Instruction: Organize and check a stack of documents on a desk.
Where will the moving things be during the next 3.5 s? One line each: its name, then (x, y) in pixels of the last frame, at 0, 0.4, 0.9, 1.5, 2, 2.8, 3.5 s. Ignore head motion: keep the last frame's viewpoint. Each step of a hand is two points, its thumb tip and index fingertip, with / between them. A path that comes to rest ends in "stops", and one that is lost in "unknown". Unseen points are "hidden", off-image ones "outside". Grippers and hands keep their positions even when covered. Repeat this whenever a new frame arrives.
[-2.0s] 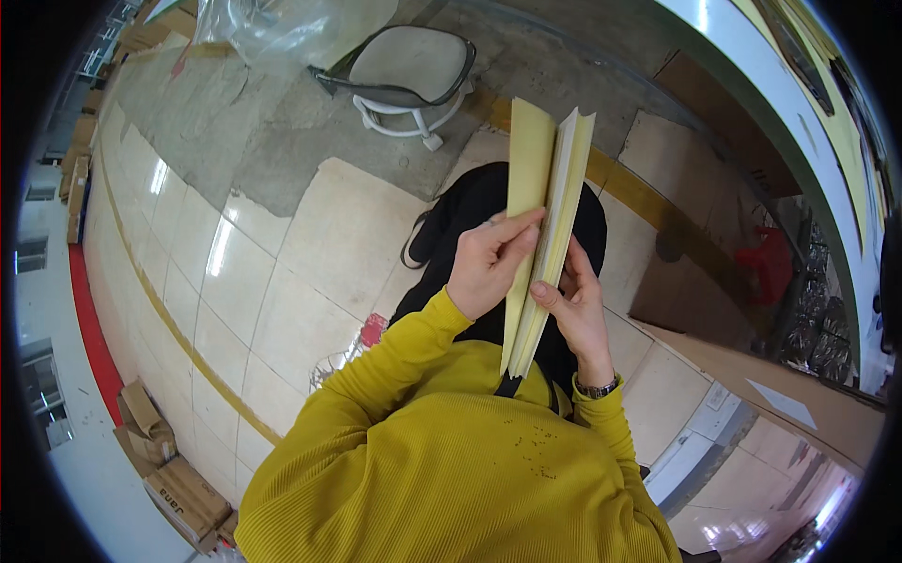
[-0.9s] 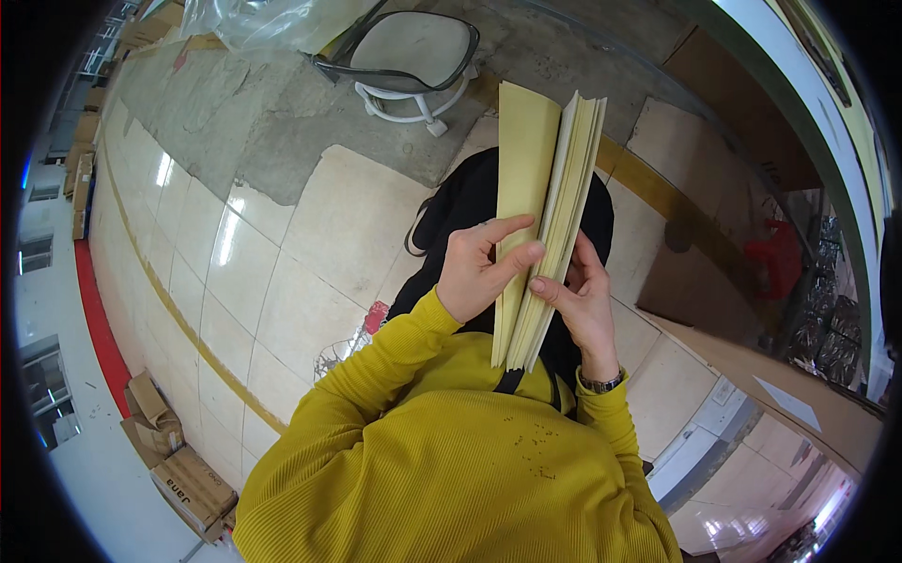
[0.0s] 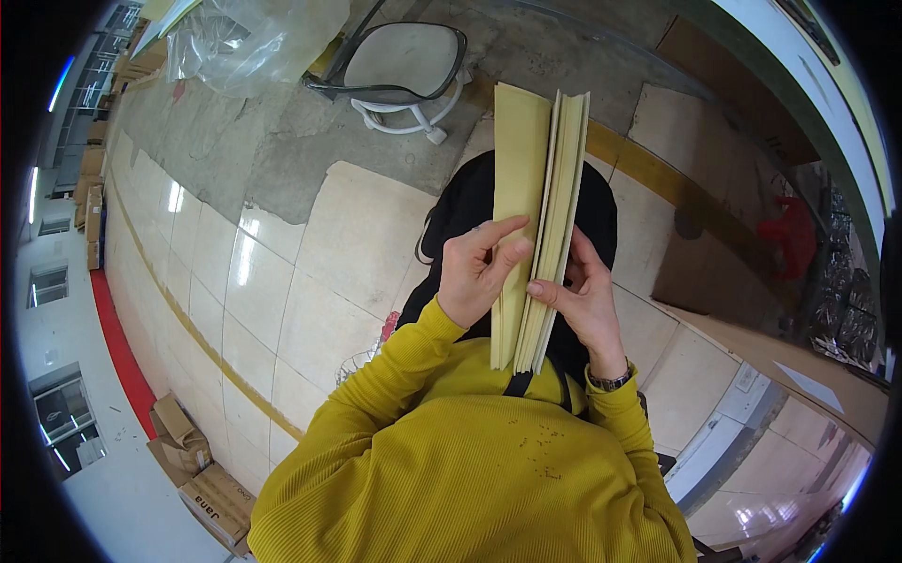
left hand: (525, 244)/(519, 219) (532, 261)/(528, 231) (525, 248)/(525, 218) (518, 245)/(512, 250) (537, 263)/(531, 240) (530, 250)/(529, 230) (531, 249)/(526, 246)

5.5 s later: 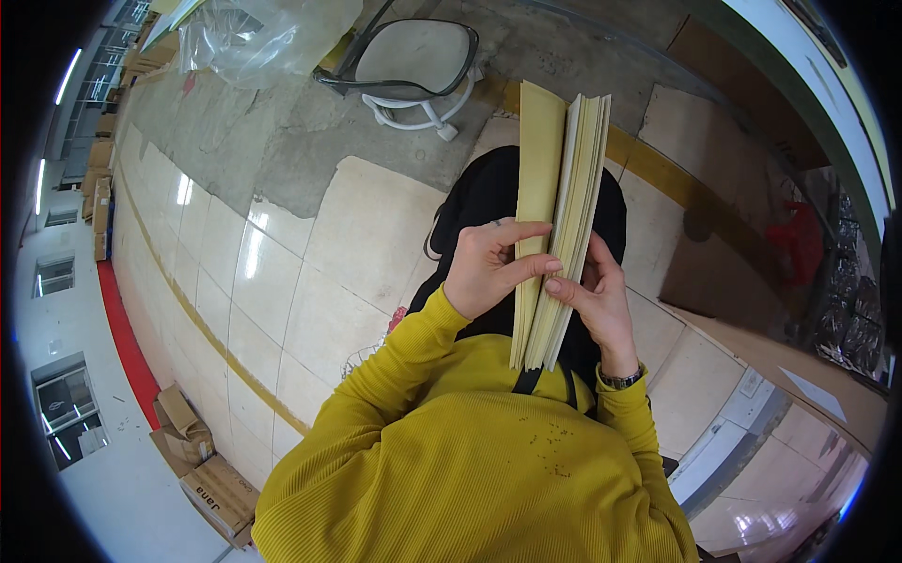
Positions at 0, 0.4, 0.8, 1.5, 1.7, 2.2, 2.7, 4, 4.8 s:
left hand: (552, 262)/(547, 231) (549, 260)/(547, 230) (531, 238)/(529, 233) (556, 265)/(550, 234) (555, 266)/(549, 241) (549, 264)/(548, 243) (550, 257)/(546, 245) (541, 249)/(529, 245) (556, 256)/(552, 243)

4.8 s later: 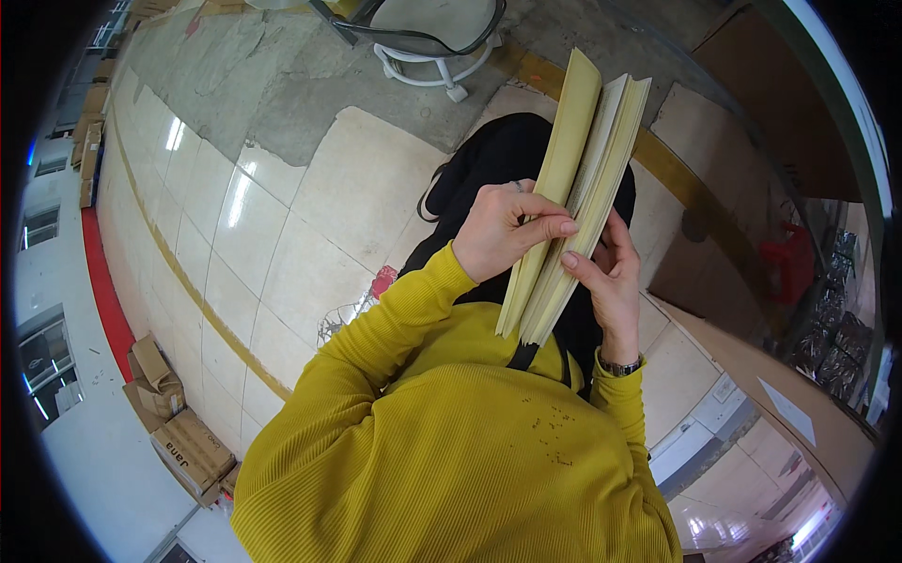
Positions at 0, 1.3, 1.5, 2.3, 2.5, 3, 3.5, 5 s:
left hand: (571, 229)/(567, 216) (569, 233)/(564, 210) (555, 222)/(552, 211) (570, 240)/(565, 215) (553, 223)/(549, 217) (571, 236)/(564, 199) (566, 234)/(565, 202) (542, 216)/(541, 200)

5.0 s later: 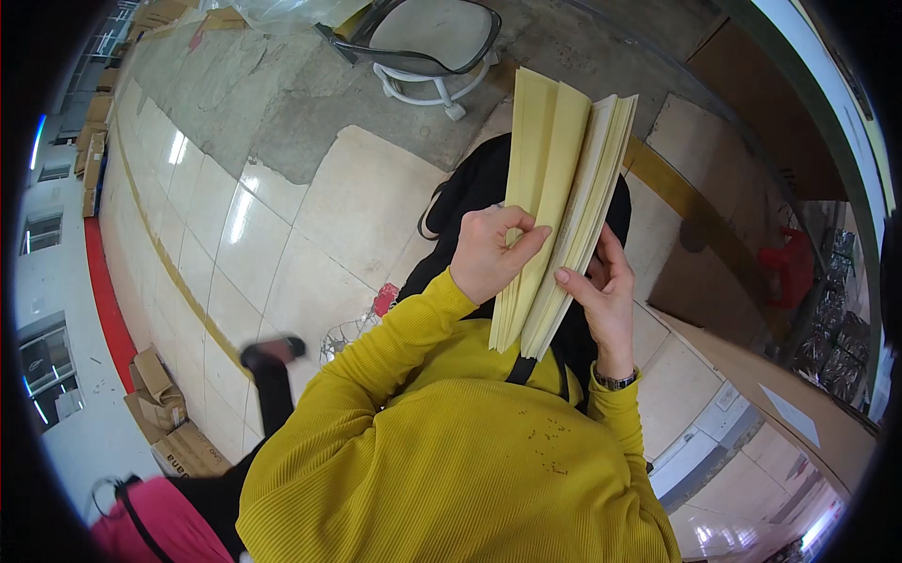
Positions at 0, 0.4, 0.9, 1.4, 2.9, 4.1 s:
stack of yellow and white documents: (555, 218) (558, 218) (560, 220) (557, 218) (575, 238) (538, 202)
left hand: (537, 234)/(536, 218) (566, 253)/(556, 215) (562, 253)/(560, 222) (553, 227)/(547, 207) (565, 259)/(565, 241) (555, 244)/(536, 207)
right hand: (558, 272)/(592, 213) (558, 272)/(592, 213) (559, 272)/(592, 214) (561, 273)/(592, 216) (569, 298)/(631, 239) (528, 264)/(566, 202)

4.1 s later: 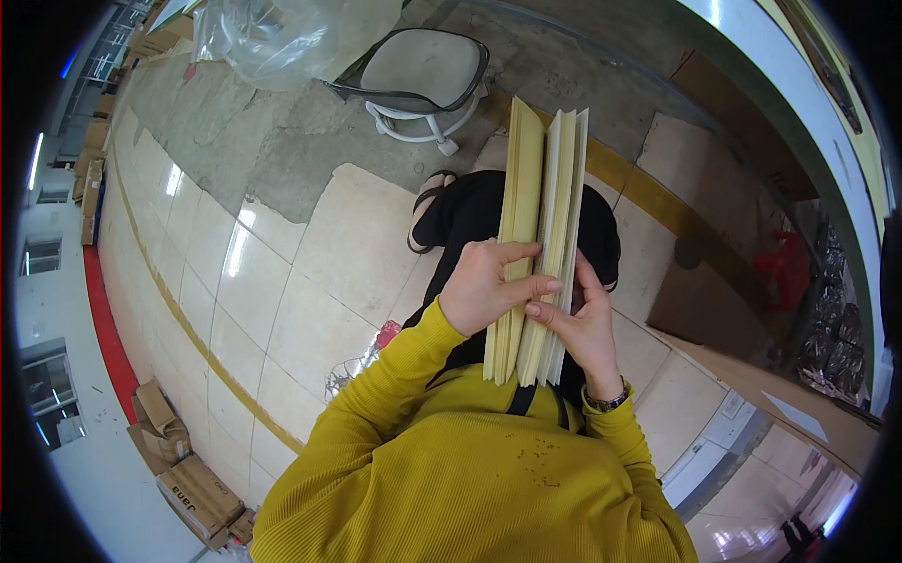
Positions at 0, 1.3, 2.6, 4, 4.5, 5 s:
stack of yellow and white documents: (537, 245) (546, 236) (546, 237) (545, 238) (544, 240) (557, 239)
left hand: (555, 286)/(535, 249) (560, 273)/(548, 244) (561, 266)/(549, 244) (553, 262)/(548, 231) (543, 254)/(534, 246) (551, 254)/(532, 260)
right hand: (529, 306)/(563, 242) (545, 297)/(580, 241) (544, 296)/(584, 239) (549, 295)/(581, 239) (554, 294)/(583, 240) (572, 292)/(605, 238)

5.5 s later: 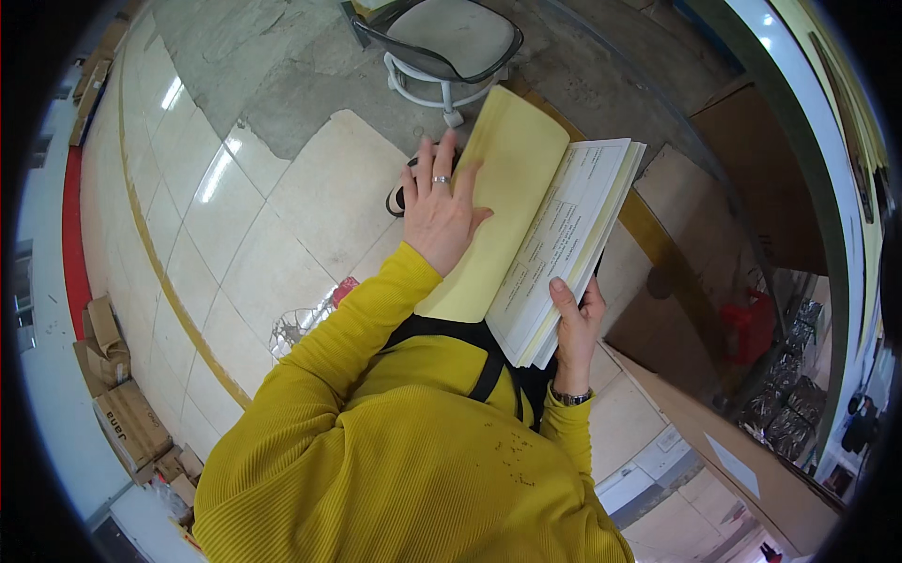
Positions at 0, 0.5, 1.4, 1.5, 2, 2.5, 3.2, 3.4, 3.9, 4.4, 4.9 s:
stack of yellow and white documents: (533, 232) (533, 229) (517, 227) (516, 223) (507, 222) (525, 227) stops
left hand: (485, 200)/(470, 190) (562, 271)/(541, 247) (508, 222)/(495, 225) (507, 224)/(501, 212) (517, 255)/(512, 237) (524, 256)/(516, 250) (544, 278)/(538, 246) (538, 274)/(537, 247) (532, 248)/(523, 248) (550, 278)/(535, 251) (535, 265)/(524, 260)
right hand: (556, 280)/(562, 261) (530, 282)/(550, 256) (530, 272)/(550, 242) (527, 268)/(547, 236) (512, 273)/(545, 237) (531, 291)/(563, 254) stops

